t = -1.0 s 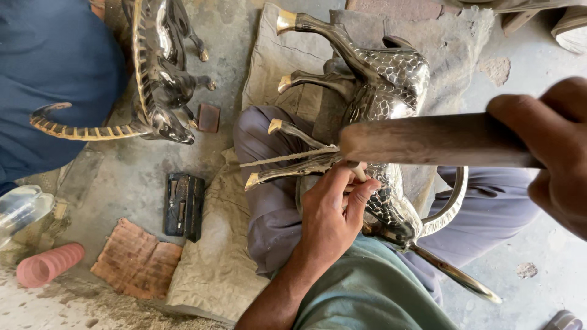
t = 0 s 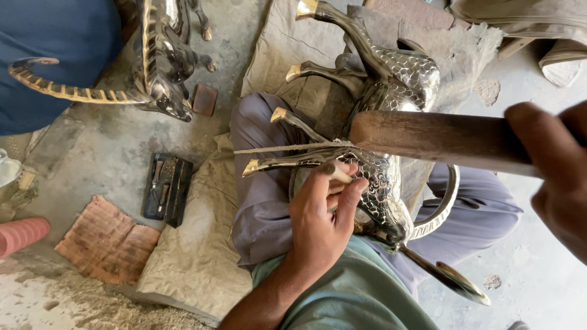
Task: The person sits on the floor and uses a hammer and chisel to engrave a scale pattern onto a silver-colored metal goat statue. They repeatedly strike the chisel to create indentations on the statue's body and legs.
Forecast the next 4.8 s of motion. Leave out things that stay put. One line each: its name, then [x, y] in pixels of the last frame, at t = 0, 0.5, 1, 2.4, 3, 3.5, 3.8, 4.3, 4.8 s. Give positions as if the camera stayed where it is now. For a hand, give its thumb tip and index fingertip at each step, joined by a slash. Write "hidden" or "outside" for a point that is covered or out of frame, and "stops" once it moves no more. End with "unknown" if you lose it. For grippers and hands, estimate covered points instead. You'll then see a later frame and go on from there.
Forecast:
wooden mallet stick: [459, 142] [425, 152] [398, 184] [418, 208] [418, 216] [440, 197] [470, 142] [456, 138] [452, 150]
small metal chisel: [343, 177] [347, 196] hidden hidden hidden hidden [365, 180] [366, 176] [361, 180]
left hand: [362, 182]/[354, 178] [365, 196]/[355, 188] [365, 200]/[359, 197] [354, 212]/[352, 206] [361, 206]/[354, 195] [365, 208]/[358, 197] [379, 191]/[368, 180] [382, 186]/[365, 180] [375, 183]/[363, 179]
right hand: [539, 148]/[513, 121] [486, 163]/[460, 120] [475, 197]/[449, 141] [483, 196]/[458, 150] [493, 198]/[468, 154] [501, 199]/[488, 167] [533, 150]/[514, 123] [531, 146]/[499, 109] [521, 157]/[497, 99]

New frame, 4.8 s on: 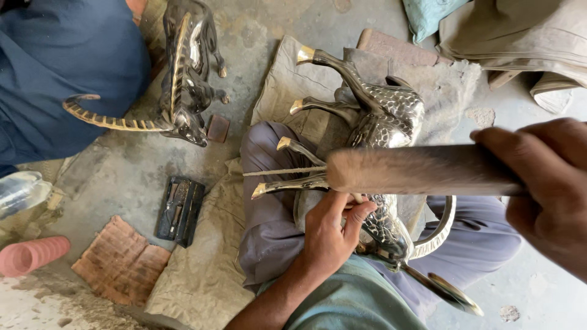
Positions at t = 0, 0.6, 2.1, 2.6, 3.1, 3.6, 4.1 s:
wooden mallet stick: [440, 171] [483, 208] [446, 199] [479, 189] [463, 189] [446, 200] [412, 213]
small metal chisel: [360, 199] [264, 214] [403, 190] [400, 194] stops
left hand: [373, 202]/[362, 199] [275, 216]/[267, 207] [405, 208]/[393, 192] [403, 212]/[392, 193] [402, 213]/[392, 193] [402, 213]/[391, 197] [405, 212]/[395, 192]
right hand: [503, 176]/[474, 125] [448, 226]/[460, 228] [436, 236]/[455, 216] [441, 230]/[448, 213] [437, 236]/[442, 217] [436, 238]/[438, 219] [437, 248]/[445, 223]

